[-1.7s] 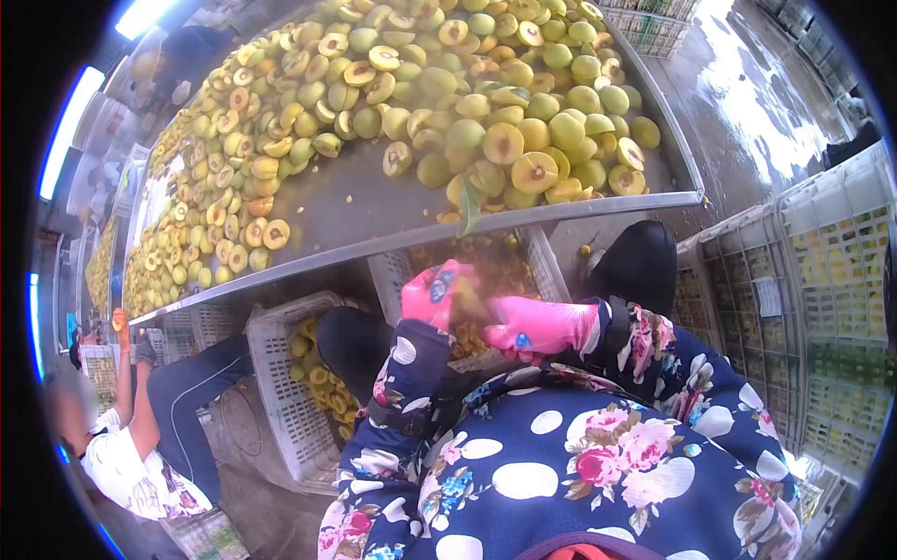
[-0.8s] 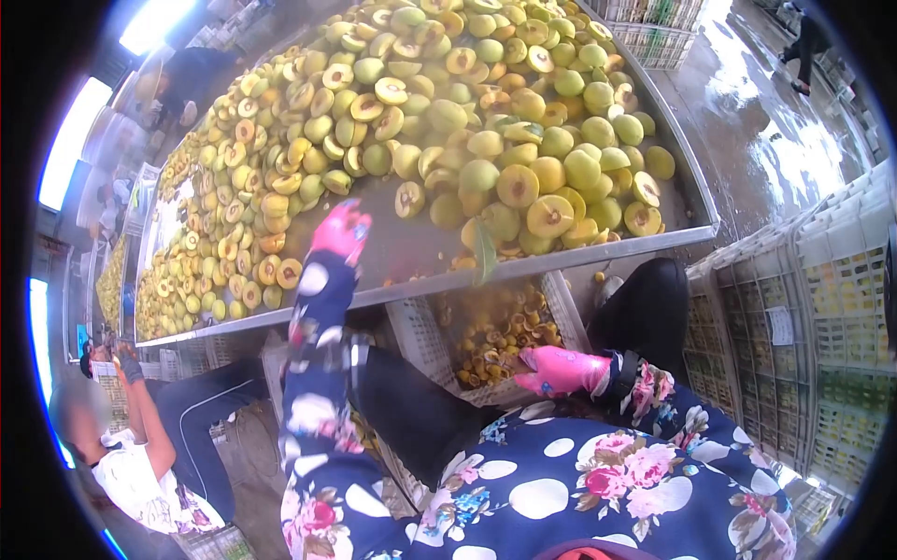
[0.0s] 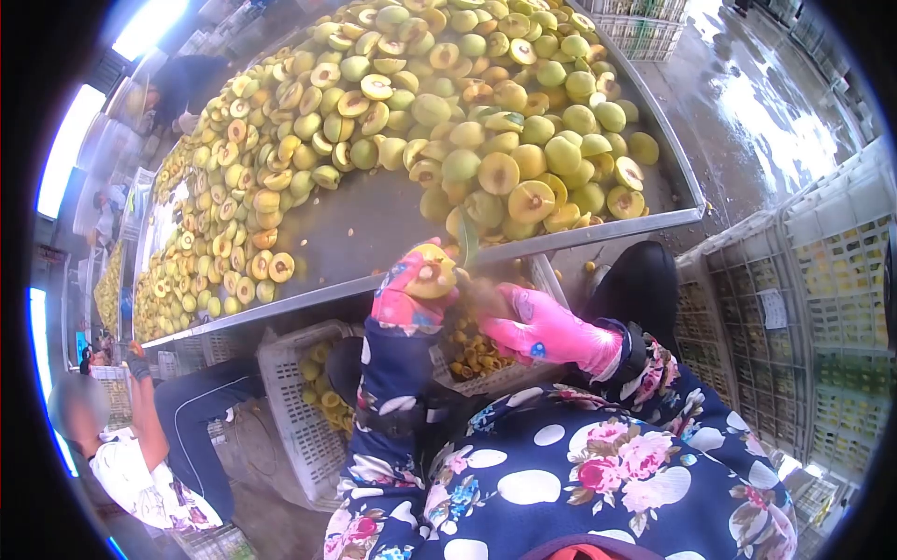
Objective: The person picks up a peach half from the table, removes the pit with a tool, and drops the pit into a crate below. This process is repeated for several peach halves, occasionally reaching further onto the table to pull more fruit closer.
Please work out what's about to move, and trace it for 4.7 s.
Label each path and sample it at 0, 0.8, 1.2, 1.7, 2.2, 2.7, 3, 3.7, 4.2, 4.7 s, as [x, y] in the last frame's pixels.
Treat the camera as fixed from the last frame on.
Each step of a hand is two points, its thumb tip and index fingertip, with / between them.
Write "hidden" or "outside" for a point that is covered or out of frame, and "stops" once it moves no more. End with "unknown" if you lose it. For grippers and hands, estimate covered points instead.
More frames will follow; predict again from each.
metal pitting tool: [481, 295] [486, 314] [485, 326] [486, 331] [483, 346] [500, 338] [501, 326] [454, 308] [461, 314] [473, 315]
peach half: [430, 273] [456, 308] [464, 315] [467, 311] [355, 331] hidden hidden hidden hidden hidden
peach half: hidden hidden hidden hidden [424, 171] [422, 168] [421, 174] [416, 294] [435, 300] [452, 300]
left hand: [408, 254]/[430, 240] [428, 284]/[458, 274] [449, 289]/[467, 288] [456, 286]/[468, 286] [326, 318]/[343, 305] [411, 180]/[402, 160] [420, 177]/[412, 167] [386, 267]/[419, 252] [402, 276]/[430, 262] [429, 281]/[448, 268]
right hand: [487, 326]/[485, 317] [490, 345]/[502, 327] [495, 353]/[500, 338] [494, 360]/[499, 357] [500, 376]/[507, 380] [511, 358]/[518, 343] [510, 345]/[522, 342] [466, 341]/[477, 325] [463, 344]/[471, 330] [479, 343]/[482, 334]

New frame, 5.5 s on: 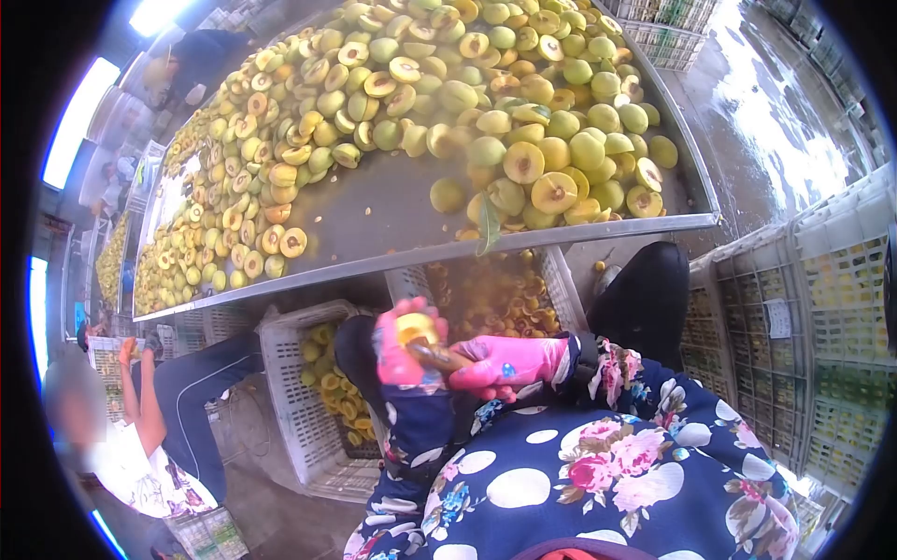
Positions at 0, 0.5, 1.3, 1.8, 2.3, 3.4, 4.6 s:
metal pitting tool: [440, 357] [499, 330] [499, 289] [527, 264] [511, 306] [502, 297] [478, 307]
peach half: [447, 195] [447, 195] [446, 259] [494, 281] [469, 290] [479, 282] [466, 291]
left hand: [366, 318]/[384, 305] [375, 244]/[358, 215] [414, 232]/[457, 225] [501, 316]/[486, 238] [437, 270]/[467, 257] [481, 262]/[474, 258] [459, 264]/[457, 264]
right hand: [460, 378]/[461, 384] [513, 352]/[516, 340] [508, 321]/[512, 313] [516, 300]/[514, 261] [516, 342]/[520, 318] [517, 326]/[496, 308] [482, 331]/[487, 334]

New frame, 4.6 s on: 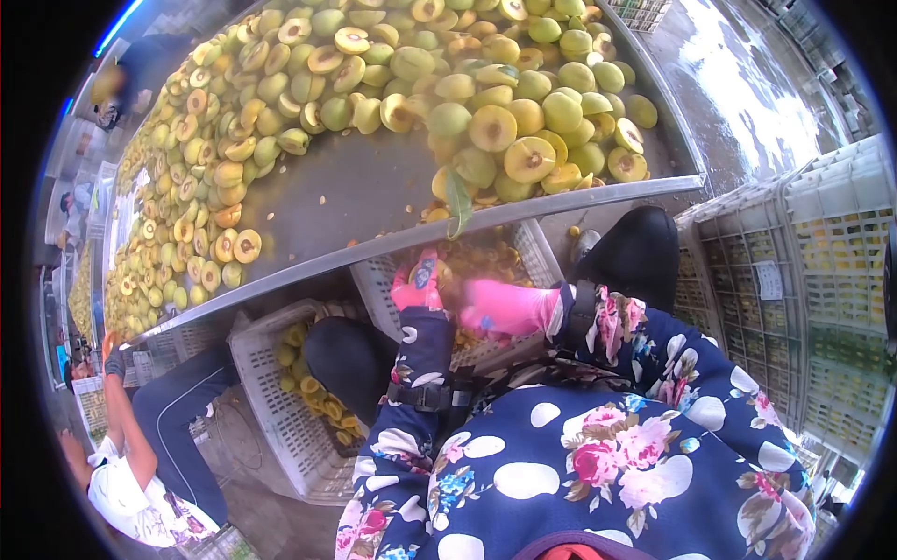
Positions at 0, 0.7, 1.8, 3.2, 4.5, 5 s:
metal pitting tool: [455, 294] [452, 294] hidden [494, 283] [490, 311] [484, 306]
peach half: [448, 120] [448, 120] [448, 120] [454, 266] [469, 275] [461, 274]
left hand: [428, 248]/[426, 248] [431, 258]/[439, 253] [270, 294]/[254, 286] [423, 235]/[456, 221] [441, 262]/[461, 246] [427, 257]/[454, 243]
right hand: [463, 321]/[469, 322] [464, 325]/[483, 336] [520, 352]/[518, 343] [498, 319]/[503, 298] [497, 342]/[505, 346] [500, 338]/[498, 351]

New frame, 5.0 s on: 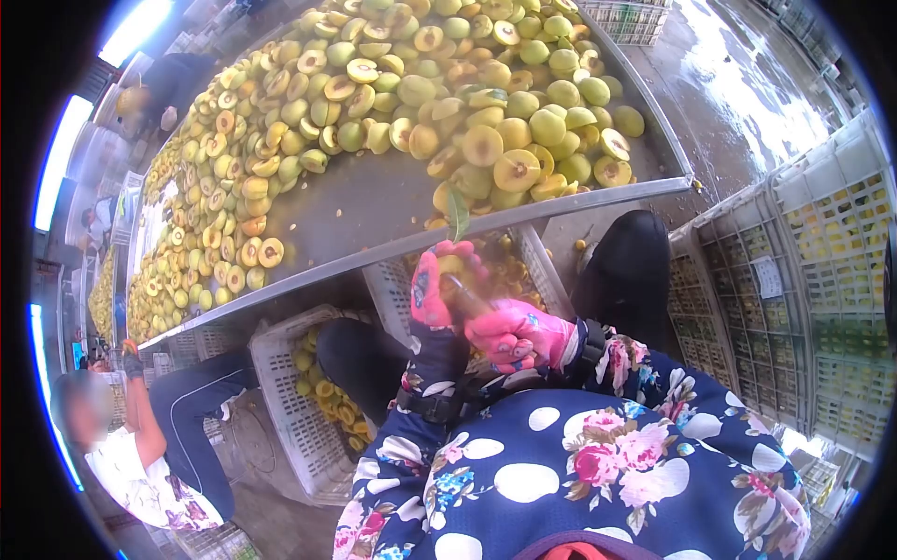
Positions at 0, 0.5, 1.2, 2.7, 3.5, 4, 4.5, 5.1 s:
metal pitting tool: [467, 298] [473, 333] hidden [472, 295] [462, 303] [461, 315] [452, 325] [501, 306]
peach half: [444, 162] [444, 162] [440, 164] [428, 272] [431, 298] [439, 298] [369, 301] hidden
left hand: [421, 257]/[446, 246] [287, 310]/[274, 306] [427, 166]/[421, 167] [453, 269]/[444, 240] [402, 272]/[438, 257] [421, 267]/[443, 268] [339, 289]/[364, 276] [466, 205]/[453, 172]
right hand: [481, 327]/[480, 340] [486, 351]/[490, 342] [510, 347]/[513, 345] [480, 319]/[474, 343] [465, 336]/[466, 309] [463, 340]/[465, 335] [465, 348]/[479, 361] [503, 326]/[519, 321]

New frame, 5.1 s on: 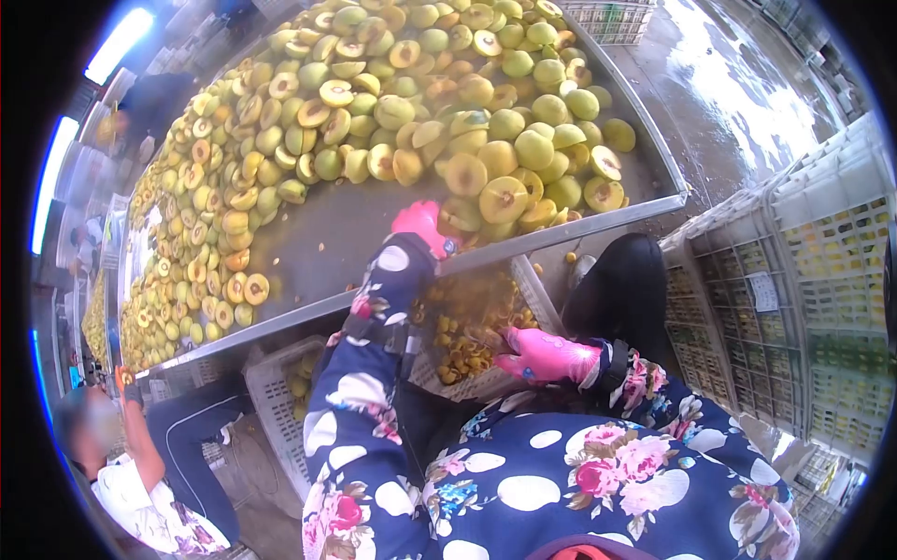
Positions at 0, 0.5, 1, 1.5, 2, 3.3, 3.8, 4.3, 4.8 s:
metal pitting tool: [493, 340] [478, 321] [470, 320] [479, 331] [465, 343] [442, 364] [468, 369] [506, 344] [485, 320]
peach half: [446, 224] [394, 285] [435, 318] [426, 329] [429, 338] [435, 338] [285, 392] hidden hidden
peach half: [464, 175] [464, 175] [464, 175] [464, 175] [464, 175] [464, 175] [464, 175] [447, 216] [431, 275]
left hand: [453, 236]/[437, 201] [358, 254]/[411, 247] [395, 292]/[432, 271] [387, 311]/[417, 277] [385, 312]/[416, 282] [402, 317]/[420, 295] [266, 369]/[262, 366] [445, 224]/[441, 194] [423, 270]/[428, 246]
right hand: [497, 362]/[512, 353] [486, 348]/[488, 344] [470, 349]/[473, 332] [477, 358]/[476, 342] [469, 372]/[475, 366] [457, 383]/[464, 402] [480, 391]/[485, 373] [508, 362]/[520, 356] [493, 349]/[488, 346]

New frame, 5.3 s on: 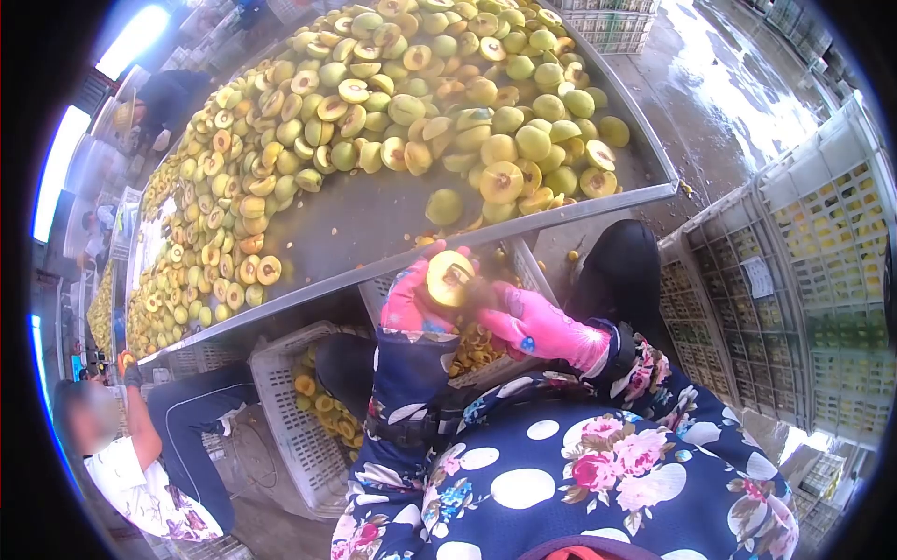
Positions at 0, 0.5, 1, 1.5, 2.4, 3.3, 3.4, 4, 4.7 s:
metal pitting tool: [479, 293] [475, 295] [476, 313] [462, 311] [479, 346] [483, 285] [482, 281] [490, 254] [482, 300]
peach half: [444, 207] [444, 207] [444, 207] [444, 207] [444, 207] [427, 252] [430, 256] [467, 289] [455, 288]
left hand: [420, 264]/[446, 244] [421, 259]/[449, 247] [449, 271]/[458, 263] [433, 273]/[450, 262] [331, 288]/[310, 274] [394, 233]/[430, 218] [398, 241]/[429, 222] [462, 279]/[481, 268] [418, 264]/[451, 247]
right hand: [483, 318]/[482, 313] [478, 325]/[486, 314] [477, 334]/[476, 320] [475, 334]/[475, 355] [487, 364]/[495, 353] [484, 309]/[485, 308] [482, 305]/[481, 303] [488, 275]/[487, 248] [488, 330]/[491, 302]

